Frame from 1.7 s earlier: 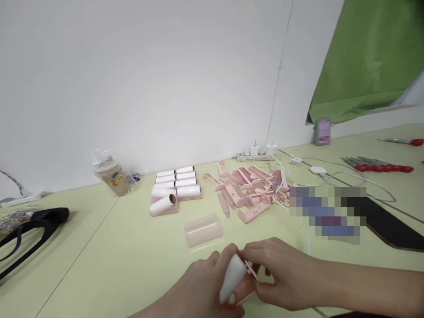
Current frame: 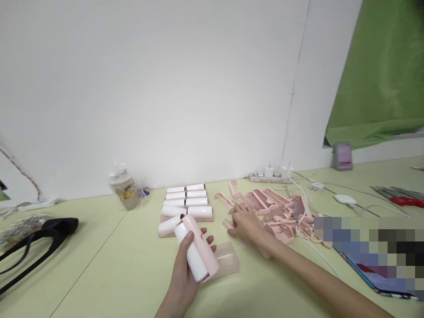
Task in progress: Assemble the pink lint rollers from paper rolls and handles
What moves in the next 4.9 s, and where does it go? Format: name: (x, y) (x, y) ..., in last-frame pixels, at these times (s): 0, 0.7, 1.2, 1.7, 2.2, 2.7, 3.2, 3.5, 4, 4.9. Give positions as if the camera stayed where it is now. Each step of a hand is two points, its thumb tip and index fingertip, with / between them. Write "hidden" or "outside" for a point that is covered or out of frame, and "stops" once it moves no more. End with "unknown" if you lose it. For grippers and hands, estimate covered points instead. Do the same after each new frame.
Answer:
white paper roll: (191, 252) (197, 260) (194, 258) (195, 262) (214, 252) (232, 261) (233, 270) (236, 272) (239, 274) (241, 277)
pink roller frame: (203, 246) (207, 251) (204, 249) (206, 252) (214, 241) (228, 249) (230, 258) (235, 260) (237, 263) (239, 264)
translucent roller cover: (225, 261) (225, 261) (225, 261) (225, 261) (225, 261) (234, 267) (235, 274) (237, 276) (241, 279) (241, 283)
translucent pink handle tube: (229, 226) (227, 227) (229, 231) (229, 234) (228, 222) (233, 227) (229, 238) (233, 241) (235, 244) (237, 245)
left hand: (194, 232)/(200, 230) (198, 232)/(205, 240) (201, 237)/(197, 235) (202, 240)/(201, 239) (215, 276)/(210, 240) (228, 273)/(220, 251) (227, 276)/(218, 247) (229, 279)/(221, 256) (230, 281)/(224, 257) (231, 288)/(220, 244)
right hand: (230, 230)/(233, 226) (231, 229)/(228, 222) (225, 227)/(240, 225) (225, 224)/(237, 228) (219, 232)/(220, 226) (231, 242)/(230, 240) (230, 253)/(232, 248) (244, 201)/(237, 204) (250, 201)/(252, 200) (272, 209)/(274, 208)

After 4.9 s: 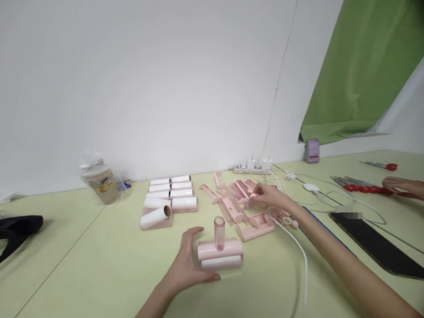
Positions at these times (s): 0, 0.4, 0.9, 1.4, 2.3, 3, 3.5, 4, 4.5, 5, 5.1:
white paper roll: (221, 261) (224, 263) (224, 261) (224, 262) (227, 264) (217, 237) (198, 173) (202, 175) stops
pink roller frame: (221, 250) (224, 253) (225, 251) (228, 251) hidden (218, 226) (199, 170) stops
translucent roller cover: (222, 267) (224, 269) (223, 266) (223, 267) (226, 268) (216, 243) (198, 175) (202, 178) stops
translucent pink handle tube: (219, 232) (222, 228) (219, 230) hidden hidden (219, 209) (207, 177) (201, 161) stops
pink heart-shaped cap: (253, 196) (227, 208) (220, 212) (221, 212) (218, 215) (221, 183) (199, 150) stops
white paper roll: (155, 217) (155, 217) (155, 217) (155, 217) (155, 217) (155, 217) (155, 217) (163, 222) (214, 233) (219, 234) (223, 237)
translucent roller cover: (160, 224) (160, 224) (160, 224) (160, 224) (160, 224) (160, 224) (160, 224) (168, 230) (212, 229) stops
left hand: (212, 272)/(203, 232) (231, 231)/(231, 229) (228, 236)/(224, 239) (229, 236)/(225, 238) (225, 218)/(220, 220) (186, 207)/(200, 205) (157, 224)/(131, 214) (159, 230)/(152, 221) (216, 202)/(202, 218) (220, 201)/(201, 213) (218, 200)/(200, 213)
right hand: (252, 198)/(254, 197) (226, 218)/(217, 213) (216, 222)/(213, 221) (217, 216)/(219, 225) (216, 224)/(209, 219) (212, 188)/(213, 191) (195, 150)/(197, 148) (195, 196)/(191, 187) (222, 218)/(208, 228) (221, 219)/(210, 225) (222, 221)/(214, 231)

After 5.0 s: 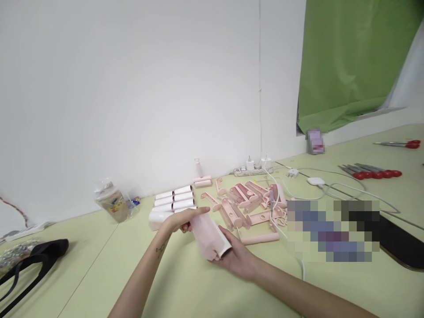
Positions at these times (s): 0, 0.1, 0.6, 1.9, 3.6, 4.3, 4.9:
white paper roll: (216, 241) (219, 243) (227, 229) (206, 264) (209, 258) (204, 257) (199, 254)
translucent roller cover: (207, 236) (206, 235) (190, 238) (186, 236) stops
pink roller frame: (211, 200) (211, 200) (211, 200) (211, 200) (211, 200) (205, 201) (217, 206)
round pink end cap: hidden hidden (216, 229) (203, 252) (208, 254) (206, 274) (206, 272)
left hand: (212, 209)/(196, 222) (211, 208)/(195, 222) (182, 227)/(184, 225) (214, 271)/(202, 240) (207, 239)/(217, 241) (202, 233)/(209, 238) (192, 231)/(199, 237)
right hand: (217, 226)/(208, 233) (218, 228)/(210, 239) (225, 221)/(216, 222) (214, 265)/(200, 260) (214, 268)/(201, 259) (201, 206)/(201, 207) (209, 193)/(206, 200)

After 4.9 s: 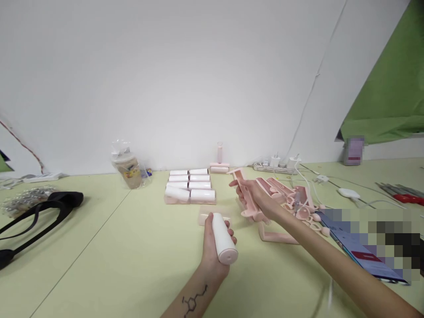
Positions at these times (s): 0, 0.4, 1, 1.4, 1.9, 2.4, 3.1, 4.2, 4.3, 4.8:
white paper roll: (223, 238) (229, 242) (238, 245) (232, 261) (245, 295) (226, 244) (237, 245) (241, 256) (243, 256) (243, 258)
translucent roller cover: (207, 216) (207, 216) (207, 216) (207, 216) (207, 216) (207, 216) (241, 256) (242, 261) stops
pink roller frame: (245, 194) (249, 245) (250, 245) (242, 267) (253, 305) (238, 242) (235, 233) (239, 245) stops
round pink end cap: (229, 256) (237, 263) hidden hidden hidden hidden hidden hidden hidden hidden
left hand: (215, 213)/(223, 221) (219, 214)/(226, 222) (224, 217)/(228, 218) (259, 274)/(240, 238) outside/(249, 295) (235, 226)/(219, 205) (234, 262)/(228, 232) (231, 263)/(228, 238) (233, 263)/(230, 239) (240, 209)/(237, 208)
right hand: (241, 180)/(232, 186) (237, 227)/(235, 229) (241, 228)/(242, 229) (254, 254)/(249, 246) (266, 302)/(257, 298) (239, 253)/(232, 231) (249, 241)/(238, 232) (301, 208)/(292, 207) (310, 214)/(306, 215) (314, 216)/(321, 215)

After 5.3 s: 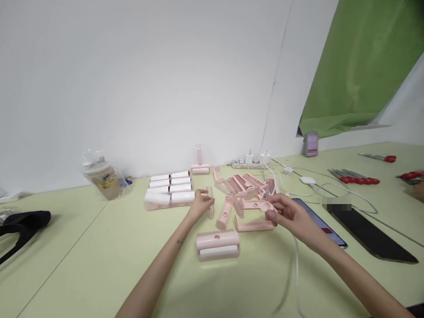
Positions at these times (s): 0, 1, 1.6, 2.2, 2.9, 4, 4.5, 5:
translucent roller cover: (219, 257) (224, 257) (225, 259) (221, 263) (221, 261) (221, 261) (221, 264) (220, 266)
pink roller frame: (217, 239) (216, 246) (217, 245) (222, 244) (222, 244) (223, 244) (224, 248) (225, 249)
translucent pink handle tube: (211, 201) (217, 228) (216, 230) (217, 222) (218, 225) (216, 224) (215, 225) (211, 186)
pink heart-shaped cap: (271, 215) (227, 220) (225, 224) (227, 207) (215, 211) (218, 209) (217, 210) (217, 212)
left hand: (214, 198)/(211, 193) (220, 268)/(212, 231) (214, 259)/(213, 238) (230, 219)/(229, 219) (226, 226)/(220, 235) (227, 228)/(223, 223) (226, 231)/(222, 227) (227, 230)/(221, 230)
right hand: (266, 211)/(268, 207) (215, 223)/(214, 218) (219, 231)/(212, 229) (226, 215)/(217, 199) (217, 218)/(210, 211) (213, 215)/(209, 217) (210, 213)/(205, 222) (214, 213)/(204, 223)

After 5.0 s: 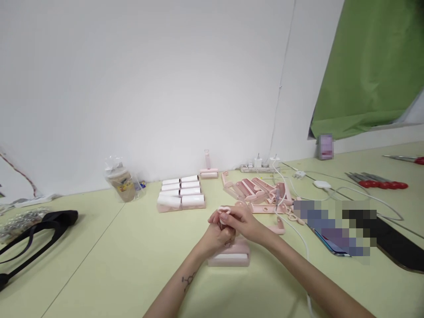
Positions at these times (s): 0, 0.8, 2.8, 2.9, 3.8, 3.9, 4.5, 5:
white paper roll: (229, 258) (209, 174) stops
translucent roller cover: (229, 263) (208, 177) stops
pink roller frame: (233, 248) (211, 169) stops
translucent pink handle tube: (219, 188) (216, 156) (208, 162) stops
pink heart-shaped cap: (224, 210) (220, 143) (208, 152) stops
white paper roll: (169, 201) (169, 201) (174, 206) (178, 208) (220, 235) (222, 241) (231, 237) (218, 235)
translucent roller cover: (168, 208) (168, 208) (172, 214) (175, 216) (207, 226) (206, 222) (205, 219) (205, 216)
round pink end cap: hidden hidden hidden hidden hidden hidden (221, 227) (224, 217)
white charging cable: (303, 241) hidden hidden (285, 225) stops
left hand: (235, 230)/(229, 230) (178, 213)/(178, 213) (171, 209)/(159, 203) (174, 208)/(167, 203) (220, 204)/(202, 208) (218, 200)/(201, 205) (201, 226)/(195, 209) (224, 246)/(214, 219)
right hand: (222, 212)/(213, 222) (213, 177)/(214, 169) unknown

